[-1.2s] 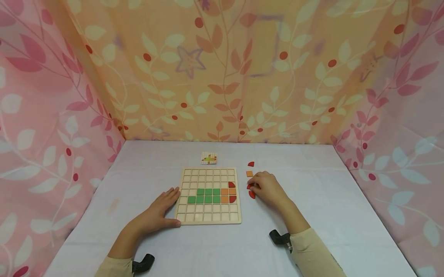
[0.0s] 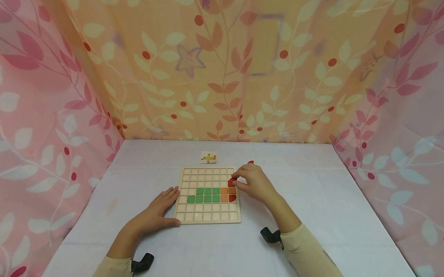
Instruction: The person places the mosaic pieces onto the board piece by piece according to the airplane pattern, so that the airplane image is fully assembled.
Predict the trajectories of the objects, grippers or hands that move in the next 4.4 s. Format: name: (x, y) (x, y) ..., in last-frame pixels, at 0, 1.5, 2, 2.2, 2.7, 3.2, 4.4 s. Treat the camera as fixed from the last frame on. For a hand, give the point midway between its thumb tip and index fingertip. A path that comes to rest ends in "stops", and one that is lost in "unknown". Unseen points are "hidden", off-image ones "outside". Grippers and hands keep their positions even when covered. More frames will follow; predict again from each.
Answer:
red quarter-circle tile: (232, 180) (185, 195) (183, 197) stops
right hand: (232, 181) (183, 196) (180, 199) (180, 200) (180, 201) (180, 201) (200, 184)

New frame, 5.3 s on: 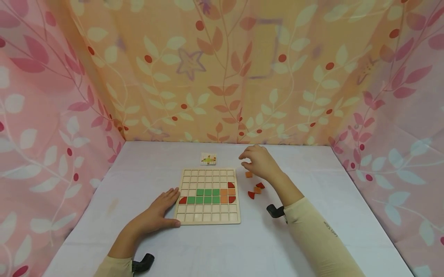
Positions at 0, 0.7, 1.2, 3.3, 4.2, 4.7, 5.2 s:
red quarter-circle tile: hidden (250, 165) (250, 164) (225, 176) (200, 184) (193, 190) (192, 193)
right hand: (240, 162) (249, 164) (250, 165) (224, 178) (198, 185) (190, 191) (190, 194)

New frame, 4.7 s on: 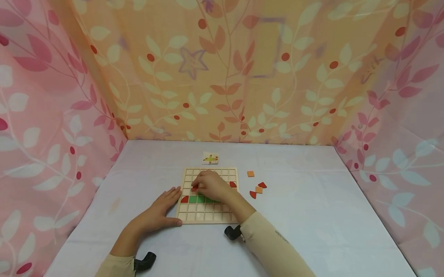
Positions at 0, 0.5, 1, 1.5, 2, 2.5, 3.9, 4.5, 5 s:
right hand: (192, 190) (191, 193) (191, 194) (190, 194) (197, 190) (222, 188) (258, 189) (258, 191) (257, 193)

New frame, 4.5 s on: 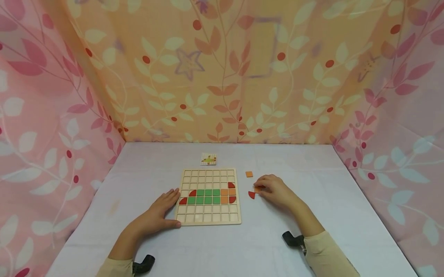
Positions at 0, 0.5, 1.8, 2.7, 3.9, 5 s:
orange square tile: (257, 190) (257, 191) (257, 192) (258, 187) (227, 180) (210, 185)
right hand: (256, 191) (255, 193) (256, 194) (256, 189) (224, 181) (205, 186)

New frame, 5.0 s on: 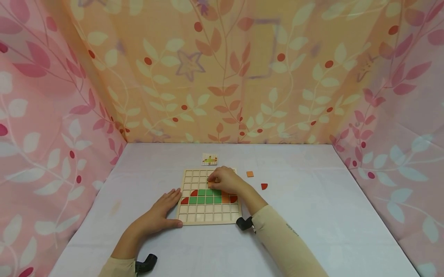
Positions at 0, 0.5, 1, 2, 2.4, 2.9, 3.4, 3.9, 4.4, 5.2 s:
right hand: (206, 185) (205, 186) (205, 186) (208, 183) (217, 177) (234, 171) (250, 172) (258, 179) (254, 189) (251, 196)

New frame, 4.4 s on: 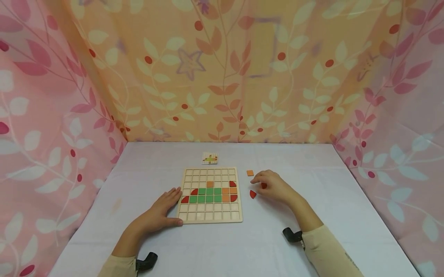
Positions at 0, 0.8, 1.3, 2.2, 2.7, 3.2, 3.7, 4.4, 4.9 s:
red quarter-circle tile: (253, 194) (253, 194) (253, 194) (252, 194) (249, 186) (240, 174) (227, 169) (215, 172) (211, 176)
right hand: (254, 188) (251, 195) (251, 197) (251, 197) (248, 188) (238, 176) (225, 171) (213, 174) (208, 177)

